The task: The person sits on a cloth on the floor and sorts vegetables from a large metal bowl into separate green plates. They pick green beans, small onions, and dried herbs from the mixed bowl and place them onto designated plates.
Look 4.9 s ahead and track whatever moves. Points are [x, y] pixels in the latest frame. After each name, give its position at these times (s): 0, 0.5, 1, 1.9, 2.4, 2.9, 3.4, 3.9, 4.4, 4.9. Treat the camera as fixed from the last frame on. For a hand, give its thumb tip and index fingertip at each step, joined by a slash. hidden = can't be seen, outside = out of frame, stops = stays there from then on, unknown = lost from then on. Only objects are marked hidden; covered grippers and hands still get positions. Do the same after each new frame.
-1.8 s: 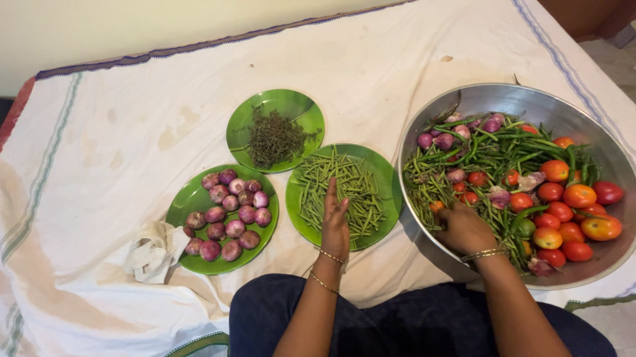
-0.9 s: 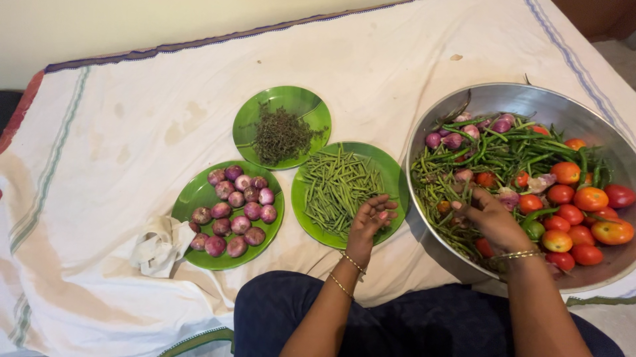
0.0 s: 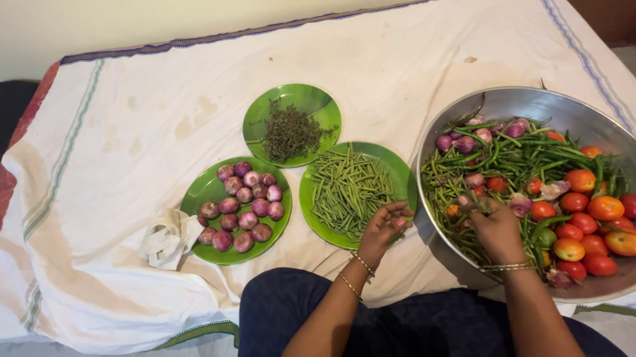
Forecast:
small bunch of green beans: [475, 202] [431, 229] [429, 228] [459, 216] [431, 227] [422, 228] [429, 250] [415, 266] [377, 198] [346, 189]
left hand: [402, 221]/[405, 205] [412, 227]/[422, 219] [417, 234]/[421, 227] [407, 224]/[408, 220] [430, 241]/[427, 230] [425, 237]/[424, 235] [381, 205]/[380, 205] [245, 194]/[243, 192] [303, 185]/[303, 186] [334, 197]/[336, 193]
right hand: [461, 204]/[463, 202] [428, 232]/[424, 210] [423, 236]/[420, 211] [454, 222]/[462, 205] [435, 236]/[437, 210] [432, 235]/[430, 212] [437, 255]/[447, 239] [429, 261]/[435, 261] [381, 205]/[384, 191] [354, 180]/[349, 179]

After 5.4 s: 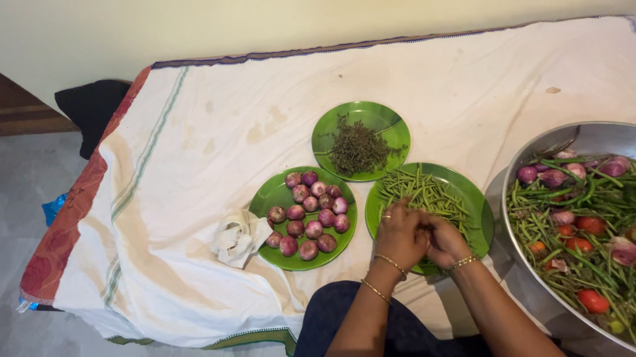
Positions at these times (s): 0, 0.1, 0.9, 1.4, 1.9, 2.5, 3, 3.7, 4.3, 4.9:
left hand: [421, 231]/[420, 219] [411, 219]/[409, 210] [435, 240]/[436, 228] [452, 260]/[457, 257] [490, 291]/[498, 290] [494, 289]/[502, 287] [491, 288]/[498, 286] [492, 286]/[499, 285] [496, 290]/[501, 289] [493, 286]/[499, 281]
right hand: [424, 212]/[414, 213] [423, 203]/[412, 205] [608, 219]/[607, 210] [609, 264]/[608, 257] outside [629, 259]/[623, 250] [599, 267]/[614, 249] [600, 247]/[601, 254] [597, 244]/[585, 251] [611, 243]/[605, 251]

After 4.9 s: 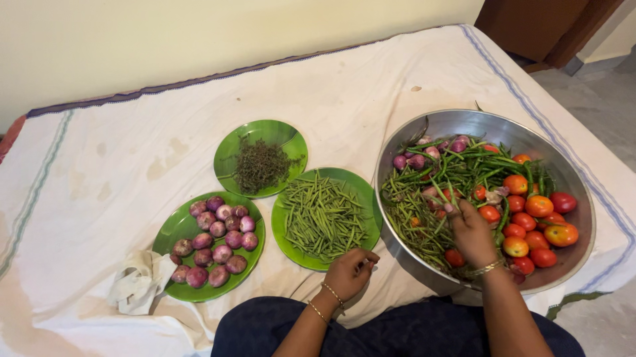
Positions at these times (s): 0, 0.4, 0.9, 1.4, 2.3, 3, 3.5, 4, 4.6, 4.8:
bunch of long green beans: [446, 197] [393, 226] [400, 215] [460, 195] [443, 195] [441, 203] [369, 250] [346, 265] [364, 275] [361, 274]
left hand: [370, 265]/[374, 260] [377, 270]/[374, 240] [357, 247]/[357, 247] [283, 211]/[288, 212] [360, 297]/[355, 285] [290, 209]/[278, 196] [360, 273]/[356, 246] [334, 252]/[353, 256] [356, 259]/[363, 260] [357, 261]/[368, 262]
right hand: [445, 207]/[446, 214] [398, 235]/[392, 245] [405, 228]/[397, 234] [462, 204]/[450, 206] [442, 210]/[435, 208] [442, 216]/[430, 215] [379, 262]/[380, 266] [354, 271]/[350, 272] [378, 248]/[369, 246] [374, 249]/[366, 249]

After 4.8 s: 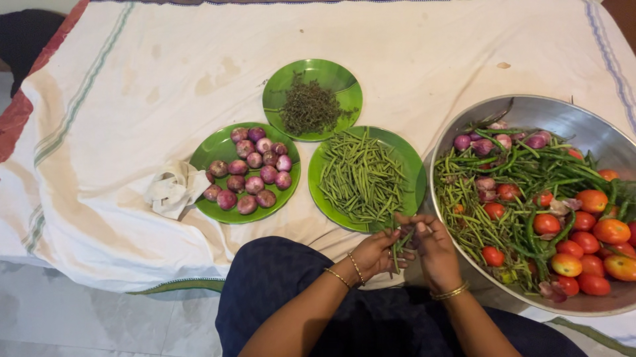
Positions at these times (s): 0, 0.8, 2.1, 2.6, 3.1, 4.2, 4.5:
bunch of long green beans: [397, 245] [389, 246] [342, 167] hidden hidden [398, 215] [399, 219]
left hand: [395, 231]/[406, 235] [397, 241]/[403, 237] [348, 169]/[348, 159] [354, 181]/[348, 164] [374, 188]/[376, 167] [392, 204]/[400, 205] [397, 210]/[404, 206]
right hand: [421, 225]/[412, 222] [594, 225]/[581, 223] [528, 227]/[529, 220] [491, 228]/[494, 210] [496, 225]/[500, 221] [499, 223]/[509, 211] [485, 226]/[506, 211]

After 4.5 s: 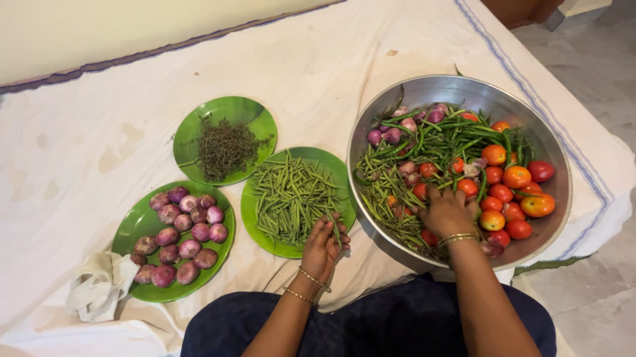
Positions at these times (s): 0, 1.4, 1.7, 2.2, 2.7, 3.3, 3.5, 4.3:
bunch of long green beans: [336, 231] [342, 230] [343, 236] hidden hidden [331, 241] [338, 242] [322, 252]
left hand: [331, 223]/[337, 218] [342, 228]/[347, 216] [338, 224]/[344, 218] [319, 219]/[326, 221] [322, 221]/[330, 224] [327, 221]/[333, 217] [329, 223]/[340, 219] [304, 220]/[323, 228]
right hand: [416, 210]/[429, 189] [376, 227]/[367, 212] [370, 227]/[368, 209] [428, 223]/[427, 209] [419, 201]/[424, 198] [407, 197]/[411, 196] [362, 232]/[366, 222] [385, 204]/[386, 199]

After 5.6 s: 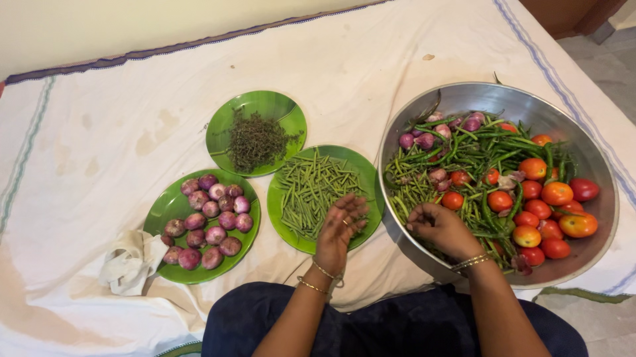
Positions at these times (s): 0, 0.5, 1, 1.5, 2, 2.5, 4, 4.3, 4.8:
few short green beans: hidden [383, 227] [319, 214] [341, 214] [365, 223] [369, 226] hidden hidden hidden
left hand: [340, 212]/[352, 195] [384, 229]/[391, 221] [335, 207]/[333, 214] [350, 213]/[346, 216] [366, 224]/[376, 223] [367, 224]/[377, 225] [330, 202]/[317, 181] [334, 204]/[321, 181] [391, 239]/[392, 221]
right hand: [409, 228]/[410, 223] [393, 238]/[394, 231] [420, 218]/[419, 211] [411, 229]/[412, 223] [411, 222]/[414, 220] [409, 215]/[413, 209] [475, 239]/[471, 231] [470, 228]/[471, 222] [412, 232]/[413, 229]

